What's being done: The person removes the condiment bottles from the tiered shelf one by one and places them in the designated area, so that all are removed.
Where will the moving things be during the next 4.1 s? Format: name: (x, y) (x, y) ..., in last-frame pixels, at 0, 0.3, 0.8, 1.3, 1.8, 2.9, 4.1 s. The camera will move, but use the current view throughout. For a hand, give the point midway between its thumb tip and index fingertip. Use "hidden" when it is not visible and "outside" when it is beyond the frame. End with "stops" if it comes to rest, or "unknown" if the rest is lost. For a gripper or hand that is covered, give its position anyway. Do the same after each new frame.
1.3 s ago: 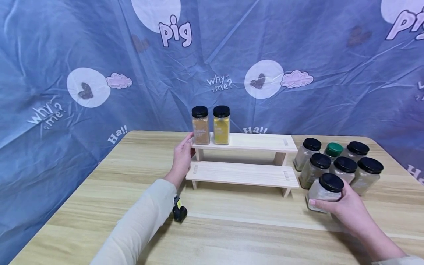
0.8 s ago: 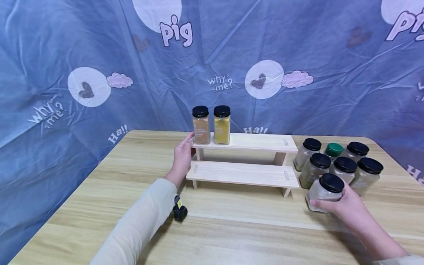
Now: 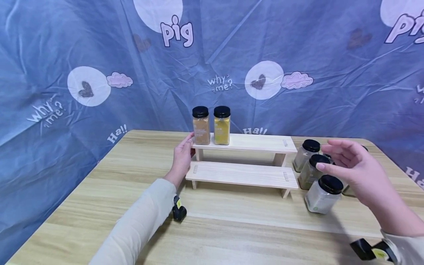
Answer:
yellow spice jar with black lid: (222, 126) (222, 126) (222, 126) (222, 126) (222, 126) (222, 125) (234, 121)
right hand: (330, 155) (314, 139) (285, 121) (254, 119) (233, 120) (224, 124) (236, 120)

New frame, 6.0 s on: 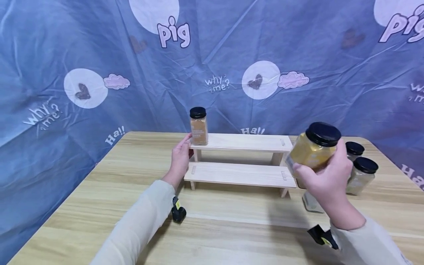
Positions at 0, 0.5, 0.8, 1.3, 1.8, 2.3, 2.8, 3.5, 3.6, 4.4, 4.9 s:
yellow spice jar with black lid: (312, 153) (343, 163) (363, 168) (373, 178) (363, 185) (356, 187) (352, 191) (349, 192) stops
right hand: (314, 150) (344, 161) (363, 166) (369, 174) (354, 185) (349, 190) (348, 192) (346, 195) (346, 195) (347, 193) (361, 170)

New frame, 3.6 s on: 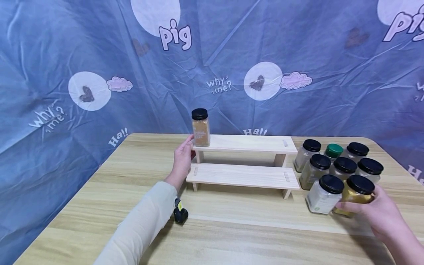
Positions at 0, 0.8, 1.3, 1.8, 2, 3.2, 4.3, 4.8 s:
right hand: (350, 197) (352, 195) (366, 172) (350, 146) (337, 141) (258, 129) (220, 130) (213, 128)

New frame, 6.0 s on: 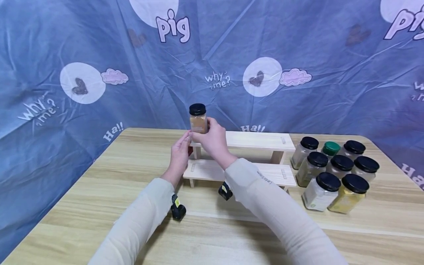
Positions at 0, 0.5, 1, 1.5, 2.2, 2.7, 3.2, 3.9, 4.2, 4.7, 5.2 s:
brown spice jar with black lid: (199, 123) (202, 123) (212, 120) (226, 118) (252, 124) (275, 135) (298, 146) (338, 161) (357, 165) hidden hidden
right hand: (199, 127) (204, 127) (213, 126) (226, 125) (255, 129) (277, 138) (299, 151) (338, 171) (357, 174) unknown

